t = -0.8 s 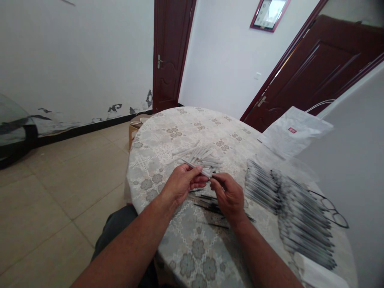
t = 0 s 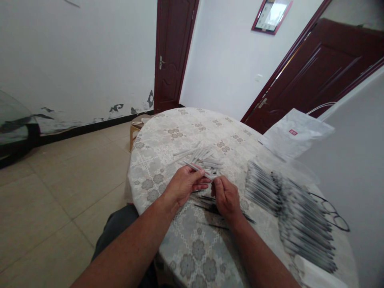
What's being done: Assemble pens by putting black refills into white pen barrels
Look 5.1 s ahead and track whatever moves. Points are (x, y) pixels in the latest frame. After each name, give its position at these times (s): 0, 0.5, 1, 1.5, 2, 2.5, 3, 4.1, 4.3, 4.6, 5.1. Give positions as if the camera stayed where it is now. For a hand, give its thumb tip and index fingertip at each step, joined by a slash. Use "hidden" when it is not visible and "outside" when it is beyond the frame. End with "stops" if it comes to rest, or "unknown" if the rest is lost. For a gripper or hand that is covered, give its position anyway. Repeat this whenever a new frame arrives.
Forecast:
white pen barrel: (200, 171) (200, 171) (200, 172) (199, 172) (206, 171) (216, 178) (237, 182) (229, 184) (228, 185) (226, 188) (225, 188)
left hand: (206, 171)/(203, 172) (206, 172)/(203, 172) (206, 172)/(202, 172) (207, 172)/(203, 173) (203, 166)/(201, 168) (211, 177)/(209, 176) (204, 186)/(203, 188) (211, 176)/(211, 174) (214, 177)/(212, 175) (216, 177)/(211, 180) (215, 176)/(211, 180)
right hand: (217, 181)/(214, 190) (217, 180)/(215, 190) (217, 181)/(214, 190) (216, 181)/(214, 189) (227, 175)/(221, 189) (229, 185)/(226, 186) (248, 194)/(245, 192) (245, 196)/(241, 194) (243, 197)/(239, 194) (240, 198)/(236, 195) (240, 199)/(232, 194)

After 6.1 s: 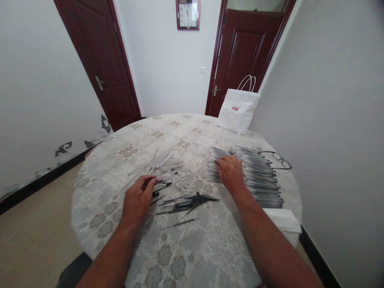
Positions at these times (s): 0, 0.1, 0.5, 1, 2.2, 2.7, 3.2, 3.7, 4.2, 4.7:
white pen barrel: hidden hidden hidden hidden hidden hidden hidden hidden (168, 183) (125, 174)
left hand: (156, 181)/(156, 180) (155, 181)/(155, 180) (150, 183)/(152, 181) (150, 187)/(153, 181) (155, 189)/(156, 186) (152, 184)/(154, 181) (158, 186)/(160, 182) (159, 191)/(161, 185) (154, 184)/(157, 179) (120, 170)/(125, 172)
right hand: (216, 165)/(214, 164) (222, 163)/(220, 162) (226, 163)/(224, 163) (206, 175)/(203, 173) (202, 179)/(198, 177) (202, 180)/(198, 178) (192, 185)/(188, 175) (196, 182)/(194, 179) (184, 186)/(182, 184) (172, 181)/(168, 180)

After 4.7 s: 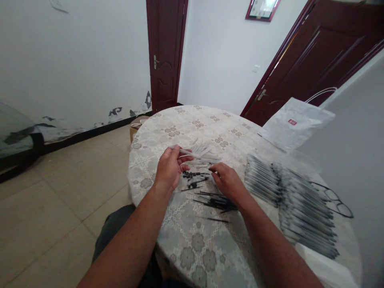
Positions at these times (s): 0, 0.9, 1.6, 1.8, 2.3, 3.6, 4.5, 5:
white pen barrel: (183, 151) (175, 151) (168, 150) (167, 149) (175, 152) (181, 155) (178, 155) (176, 154)
left hand: (181, 146)/(182, 150) (173, 147)/(174, 150) (167, 147)/(166, 149) (165, 145)/(165, 149) (174, 147)/(173, 149) (179, 153)/(180, 154) stops
right hand: (214, 173)/(209, 170) (206, 176)/(205, 177) (210, 171)/(208, 170) (210, 171)/(209, 169) (210, 171)/(209, 170) (226, 174)/(224, 173) (221, 184)/(220, 182) (219, 173)/(216, 172)

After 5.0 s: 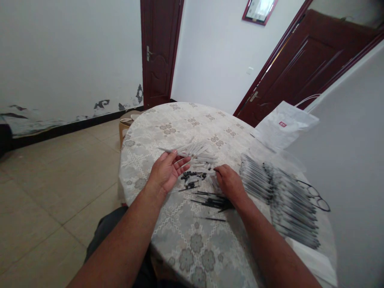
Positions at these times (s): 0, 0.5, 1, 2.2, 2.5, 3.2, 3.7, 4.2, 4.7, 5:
white pen barrel: (175, 153) (174, 153) (177, 155) (184, 159) (185, 161) (185, 161) (186, 161) (187, 163) (191, 161) (191, 160)
left hand: (178, 152)/(176, 154) (178, 152)/(176, 153) (182, 154)/(181, 155) (193, 161)/(189, 161) (196, 163)/(191, 163) (196, 163)/(192, 164) (196, 163)/(192, 165) (196, 165)/(193, 165) (197, 162)/(193, 162) (195, 161)/(191, 159)
right hand: (216, 172)/(213, 171) (210, 168)/(211, 170) (209, 166)/(208, 168) (202, 168)/(202, 165) (209, 167)/(202, 175) (205, 171)/(204, 169) (204, 172)/(203, 172) (204, 172)/(202, 175) (211, 164)/(207, 177) (211, 161)/(207, 175)

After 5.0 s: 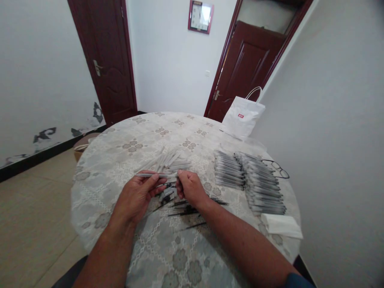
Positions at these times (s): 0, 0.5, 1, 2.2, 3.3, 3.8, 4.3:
white pen barrel: (157, 176) (163, 175) (199, 177) (188, 188) (186, 193) (184, 203) (232, 158)
left hand: (161, 176)/(157, 175) (162, 177)/(159, 175) (172, 192)/(174, 184) (169, 187)/(170, 188) (172, 189)/(173, 191) (179, 200)/(182, 198) (163, 182)/(163, 184)
right hand: (180, 171)/(179, 185) (180, 173)/(177, 179) (213, 183)/(210, 185) (208, 194)/(204, 191) (200, 198)/(197, 199) (193, 211)/(190, 212) (232, 161)/(232, 162)

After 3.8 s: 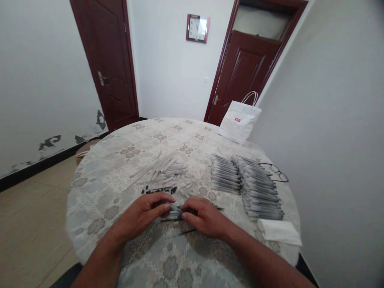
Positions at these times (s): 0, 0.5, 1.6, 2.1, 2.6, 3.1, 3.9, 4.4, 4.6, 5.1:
white pen barrel: (176, 209) (227, 162) hidden hidden hidden hidden hidden hidden hidden hidden
white pen barrel: hidden hidden hidden hidden hidden (161, 178) (163, 190) (138, 185) stops
left hand: (170, 205)/(174, 204) (156, 188)/(157, 189) (151, 194)/(154, 191) (146, 193)/(149, 187) (147, 195)/(149, 188) (147, 195)/(149, 188) (162, 194)/(166, 194) (133, 179)/(134, 181) (136, 180)/(137, 179) (130, 178)/(133, 182)
right hand: (185, 217)/(182, 218) (227, 165)/(228, 167) (201, 182)/(199, 181) (177, 176)/(172, 172) (176, 171)/(169, 166) (173, 180)/(169, 177) (166, 201)/(167, 196) (198, 202)/(197, 200) (198, 177)/(196, 175) (209, 200)/(207, 200)

